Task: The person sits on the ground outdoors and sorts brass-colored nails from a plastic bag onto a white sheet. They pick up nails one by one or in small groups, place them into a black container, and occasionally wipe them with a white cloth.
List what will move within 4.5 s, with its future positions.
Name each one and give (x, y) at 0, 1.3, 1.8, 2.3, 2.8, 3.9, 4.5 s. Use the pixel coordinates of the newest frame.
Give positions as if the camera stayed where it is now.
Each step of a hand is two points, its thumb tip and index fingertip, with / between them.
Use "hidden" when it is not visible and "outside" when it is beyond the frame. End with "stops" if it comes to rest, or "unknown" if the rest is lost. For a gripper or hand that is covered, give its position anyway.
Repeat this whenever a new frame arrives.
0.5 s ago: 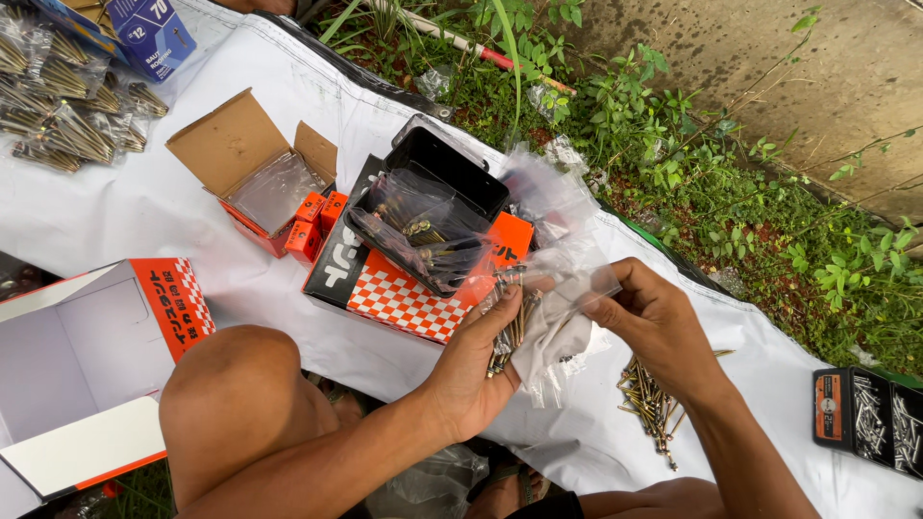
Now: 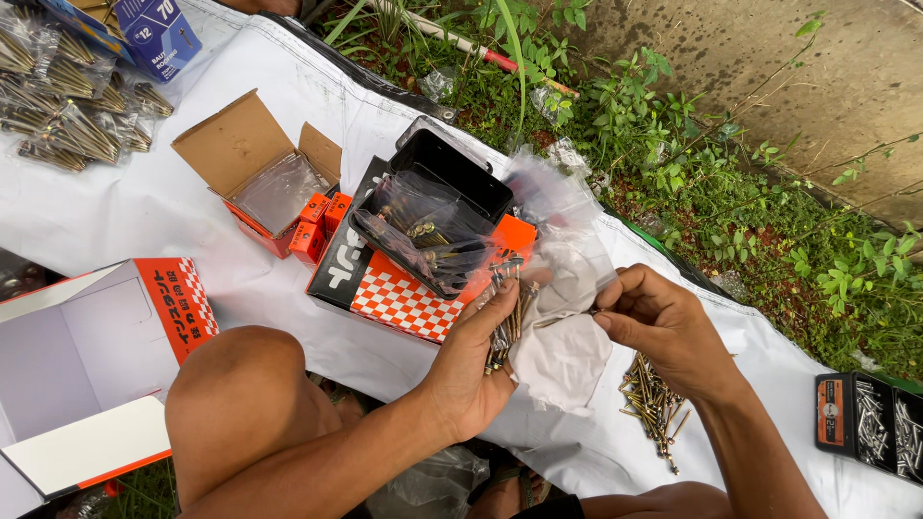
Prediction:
left hand: (515, 282)/(542, 272) (521, 292)/(543, 284) (522, 292)/(533, 280) (506, 273)/(533, 264) (522, 287)/(542, 278) (534, 303)/(544, 289) (536, 299)/(557, 284)
right hand: (596, 321)/(605, 306) (596, 287)/(577, 287) (649, 271)/(639, 265) (582, 314)/(572, 287) (602, 311)/(612, 299) (583, 302)/(593, 285) (661, 268)/(674, 248)

